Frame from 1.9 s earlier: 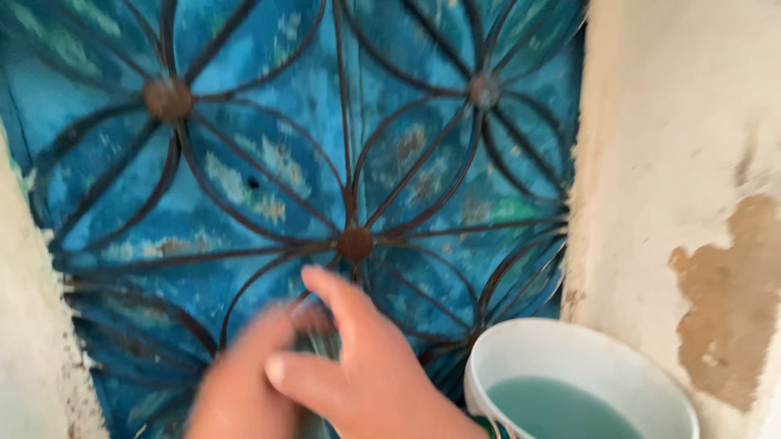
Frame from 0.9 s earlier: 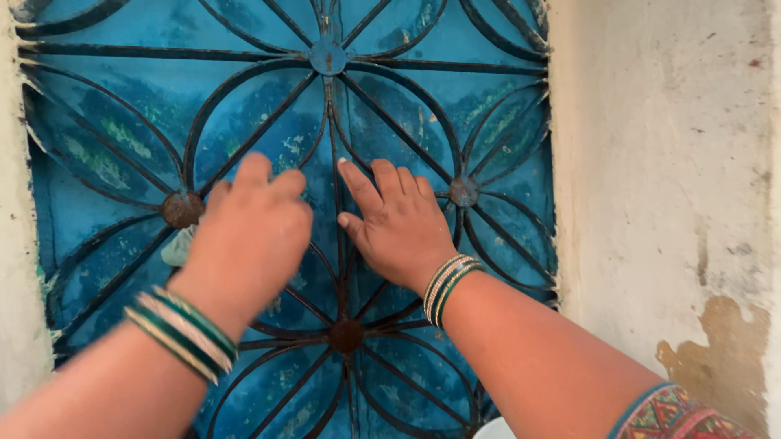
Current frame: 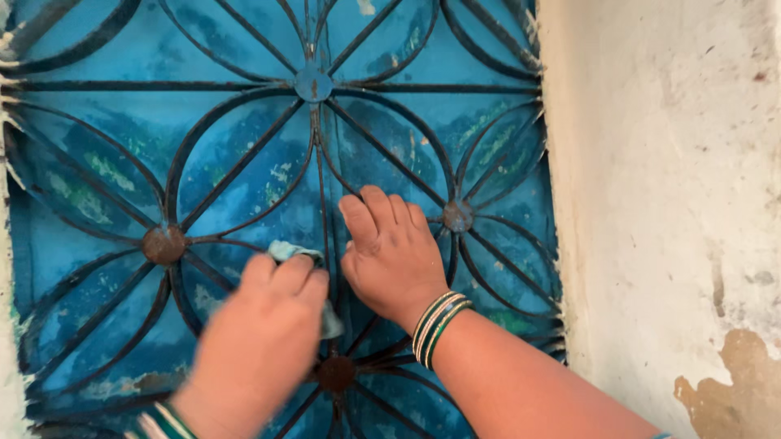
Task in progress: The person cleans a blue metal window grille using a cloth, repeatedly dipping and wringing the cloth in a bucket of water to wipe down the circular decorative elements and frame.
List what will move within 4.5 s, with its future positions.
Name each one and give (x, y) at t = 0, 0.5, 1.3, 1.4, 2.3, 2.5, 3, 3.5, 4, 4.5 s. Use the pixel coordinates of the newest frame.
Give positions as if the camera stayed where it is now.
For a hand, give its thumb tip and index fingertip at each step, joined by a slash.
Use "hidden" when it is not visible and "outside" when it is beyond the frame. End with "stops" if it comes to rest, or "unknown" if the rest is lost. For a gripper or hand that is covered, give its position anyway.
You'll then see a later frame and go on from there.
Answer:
light blue cloth: (299, 262) (292, 261) (271, 257) (302, 281) (304, 289) (256, 251) (293, 314) (240, 259) (268, 296) (280, 311)
left hand: (304, 308)/(313, 290) (291, 312)/(310, 280) (289, 298)/(304, 269) (312, 325)/(331, 293) (313, 328)/(332, 290) (261, 288)/(288, 259) (289, 343)/(296, 296) (255, 303)/(267, 285) (272, 335)/(282, 315) (283, 353)/(292, 330)

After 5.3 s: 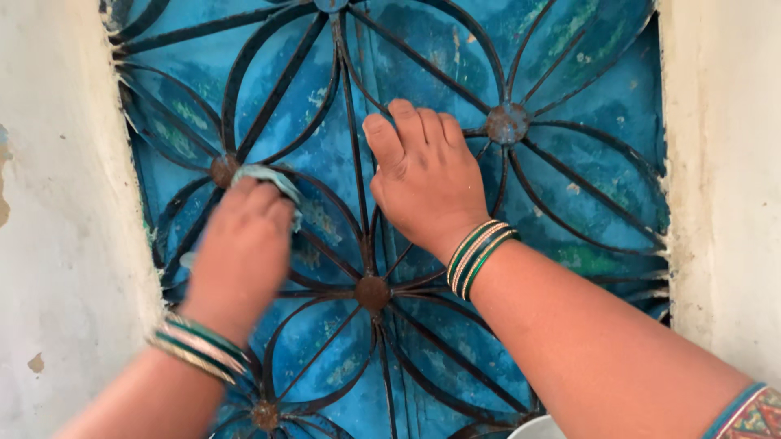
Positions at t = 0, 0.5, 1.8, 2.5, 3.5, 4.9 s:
light blue cloth: (271, 189) (283, 196) (266, 247) (244, 223) (245, 311) (314, 351)
left hand: (280, 222)/(287, 206) (291, 239)/(299, 221) (256, 284)/(266, 265) (246, 272)/(253, 258) (249, 317)/(253, 286) (290, 332)/(289, 285)
right hand: (388, 160)/(373, 117) (385, 168)/(369, 123) (308, 243)/(262, 200) (308, 248)/(272, 208) (306, 243)/(276, 209) (310, 248)/(272, 218)

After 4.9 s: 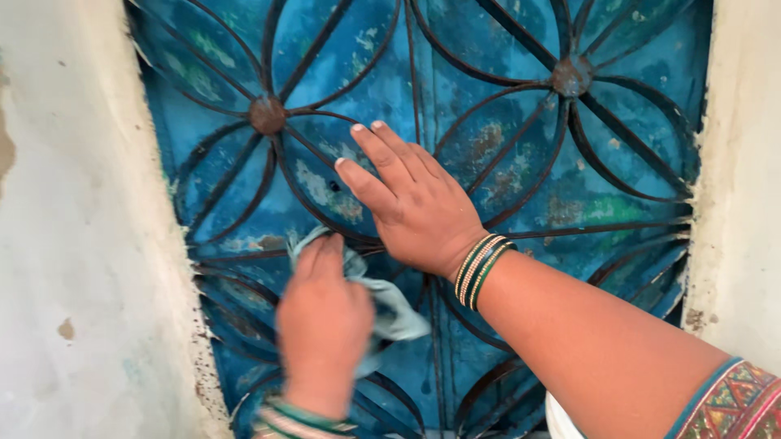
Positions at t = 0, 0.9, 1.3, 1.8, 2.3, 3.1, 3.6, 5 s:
light blue cloth: (372, 299) (232, 289) (280, 319) (273, 344) (249, 313) (258, 353) (281, 348) (306, 366)
left hand: (346, 282)/(340, 235) (222, 304)/(225, 248) (286, 352)/(294, 311) (273, 341)/(289, 309) (255, 324)/(275, 295) (232, 337)/(201, 291) (272, 334)/(274, 295) (284, 348)/(305, 322)
right hand: (376, 196)/(347, 162) (297, 254)/(272, 214) (292, 259)/(282, 234) (293, 262)/(287, 242) (296, 259)/(293, 246) (298, 257)/(297, 246) (290, 260)/(286, 249) (288, 263)/(281, 247)

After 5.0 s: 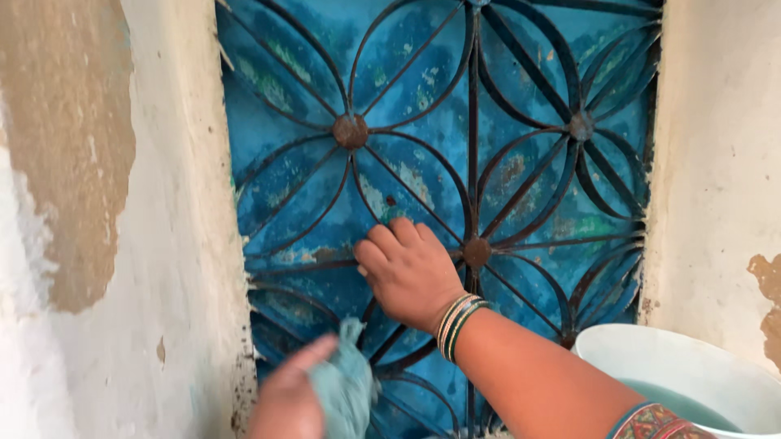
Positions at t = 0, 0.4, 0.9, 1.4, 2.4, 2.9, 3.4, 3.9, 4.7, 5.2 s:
light blue cloth: (342, 384) (325, 352) (333, 415) (246, 366) (251, 332) (341, 401) (282, 333) (293, 352) (327, 384) (300, 372)
left hand: (319, 368)/(333, 340) (322, 337)/(310, 299) (310, 384)/(302, 353) (303, 378)/(310, 336) (295, 332)/(289, 298) (341, 384)/(340, 356) (301, 364)/(302, 311) (332, 377)/(336, 361) (317, 368)/(277, 327) (277, 359)/(264, 314)

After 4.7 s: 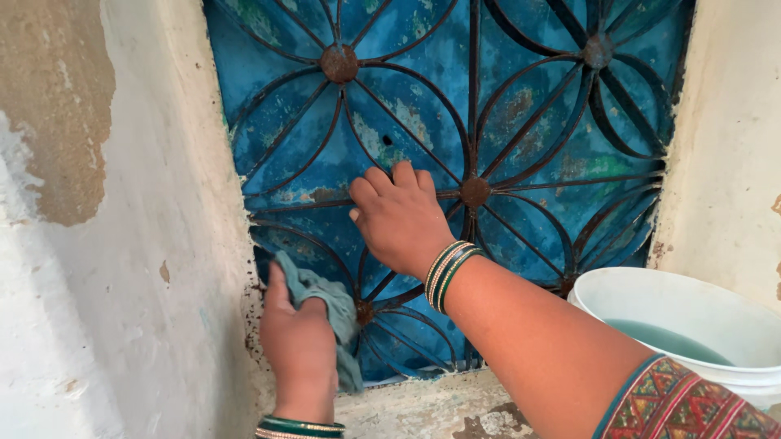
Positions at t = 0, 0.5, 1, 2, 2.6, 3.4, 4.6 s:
light blue cloth: (327, 311) (302, 299) (354, 341) (334, 359) (341, 374) (351, 366) (678, 369)
left hand: (317, 296)/(281, 260) (279, 286)/(268, 248) (330, 323)/(319, 284) (311, 342)/(318, 302) (313, 346)/(322, 298) (337, 344)/(347, 307) (611, 302)/(612, 304)
right hand: (357, 214)/(360, 194) (359, 215)/(360, 193) (358, 216)/(360, 194) (361, 304)/(347, 249) (382, 271)/(363, 242) (393, 272)/(383, 240) (649, 384)/(602, 363)

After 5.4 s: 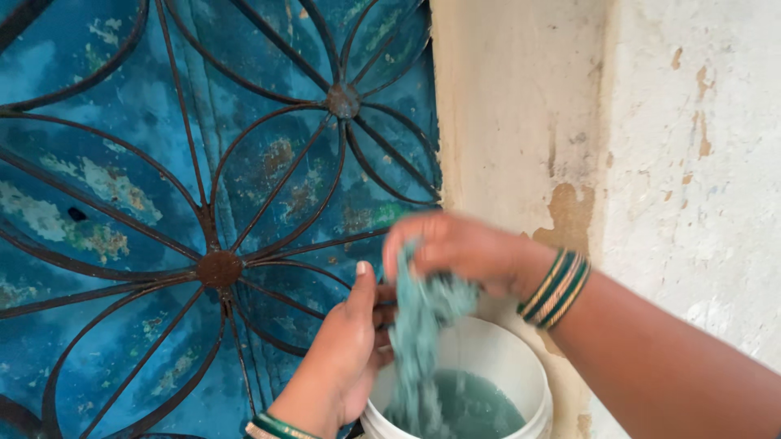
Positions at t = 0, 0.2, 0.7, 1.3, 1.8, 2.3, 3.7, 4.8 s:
light blue cloth: (421, 317) (411, 263) (405, 334) (448, 344) (446, 348) (438, 342) outside (331, 160)
white plastic bucket: (461, 390) (461, 390) (461, 390) (461, 390) (461, 390) (461, 390) outside hidden
left hand: (363, 271)/(407, 296) (368, 264)/(421, 296) (394, 285)/(402, 282) (458, 269)/(445, 275) (447, 275)/(433, 281) (426, 275)/(420, 294) (15, 412)/(11, 341) (313, 186)/(322, 177)
right hand: (417, 274)/(393, 275) (421, 198)/(401, 177) (401, 269)/(390, 269) (455, 240)/(388, 281) (431, 245)/(395, 289) (410, 261)/(386, 306) outside (305, 110)/(309, 121)

